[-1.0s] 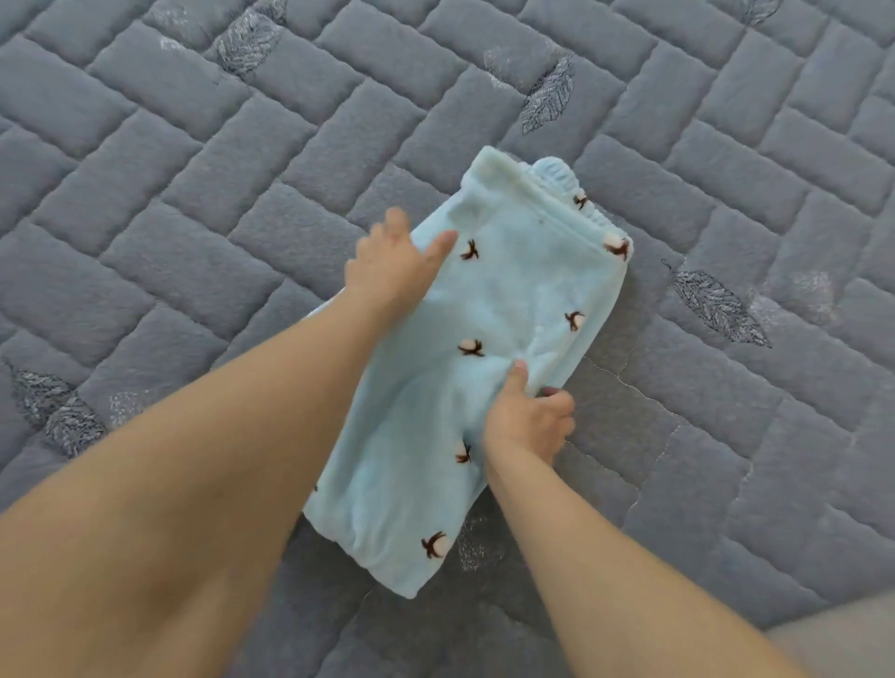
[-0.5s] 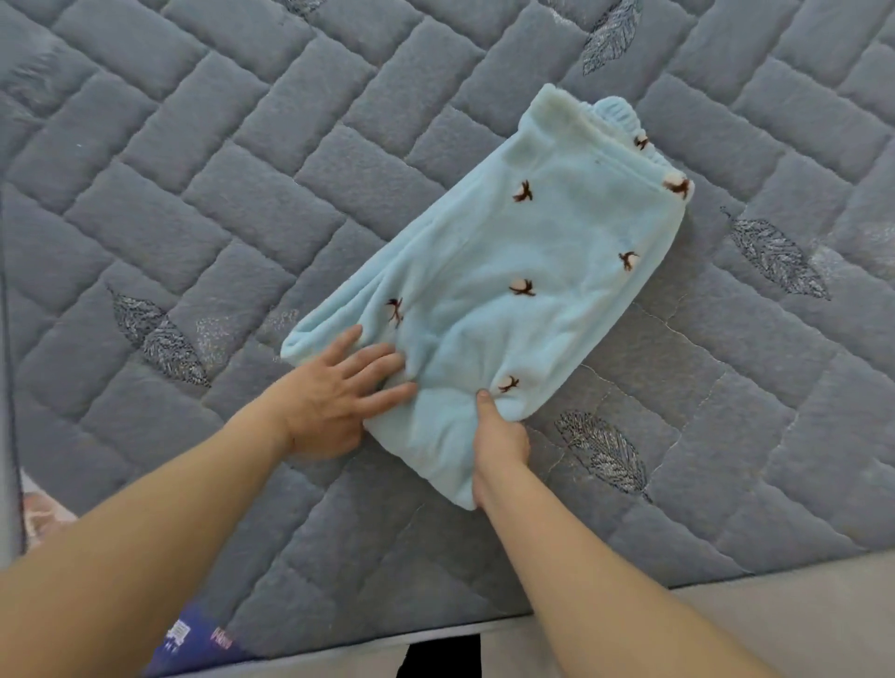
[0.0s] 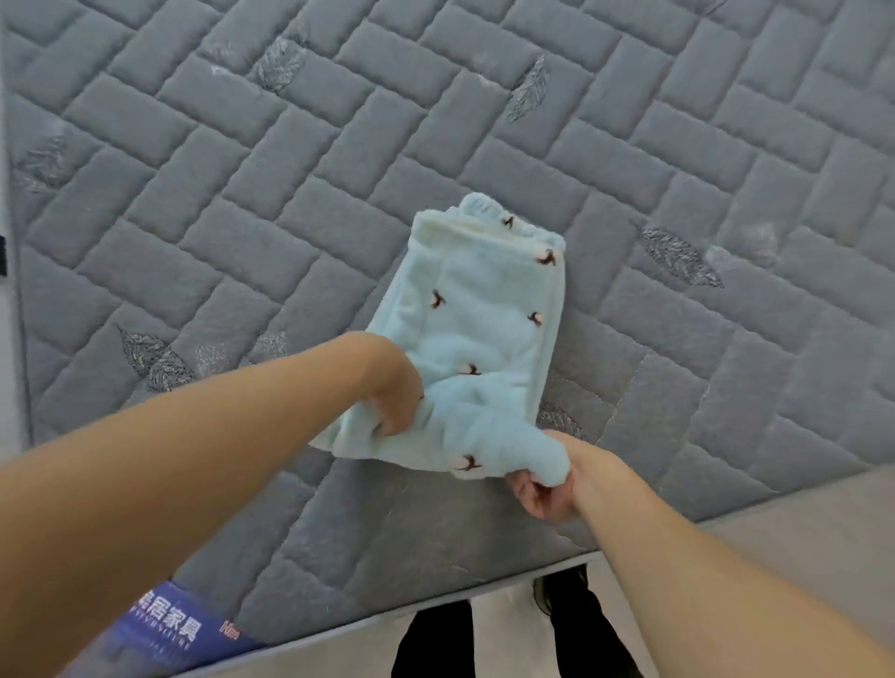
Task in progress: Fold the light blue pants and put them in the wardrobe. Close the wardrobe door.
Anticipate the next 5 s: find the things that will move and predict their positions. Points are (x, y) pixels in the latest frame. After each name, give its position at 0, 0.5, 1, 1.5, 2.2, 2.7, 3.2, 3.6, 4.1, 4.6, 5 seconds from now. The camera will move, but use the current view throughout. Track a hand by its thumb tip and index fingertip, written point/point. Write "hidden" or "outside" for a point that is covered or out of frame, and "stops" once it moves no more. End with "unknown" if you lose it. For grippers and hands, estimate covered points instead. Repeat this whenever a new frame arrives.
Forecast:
light blue pants: (468, 350) (485, 282) (563, 297) outside hidden hidden hidden hidden hidden hidden hidden
left hand: (377, 423)/(391, 407) (474, 228)/(392, 192) (569, 224)/(523, 246) outside unknown
right hand: (526, 454)/(518, 468) (518, 246)/(559, 266) (623, 247)/(601, 275) outside unknown

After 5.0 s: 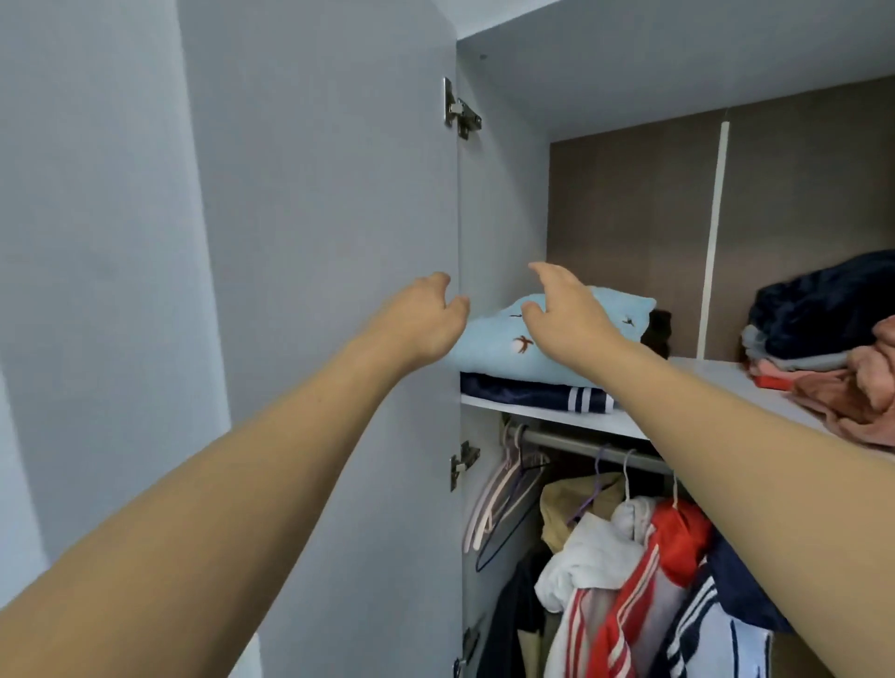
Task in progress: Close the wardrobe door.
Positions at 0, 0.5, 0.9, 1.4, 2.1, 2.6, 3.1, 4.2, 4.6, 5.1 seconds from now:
white left wardrobe door: (336, 294) (372, 349) (379, 347) (509, 318) (570, 302) (566, 310) (593, 358) stops
white right wardrobe door with black handle: outside outside outside outside outside outside outside outside (893, 389) outside
left hand: (459, 292)/(443, 276) (231, 314)/(198, 335) (219, 335)/(210, 325) (624, 347)/(508, 280) (740, 336)/(622, 277) (737, 335)/(625, 278) outside/(815, 335) unknown
right hand: (530, 301)/(532, 262) (290, 222)/(221, 178) (230, 204)/(237, 205) (596, 194)/(577, 175) (741, 244)/(728, 185) (737, 254)/(726, 196) outside unknown

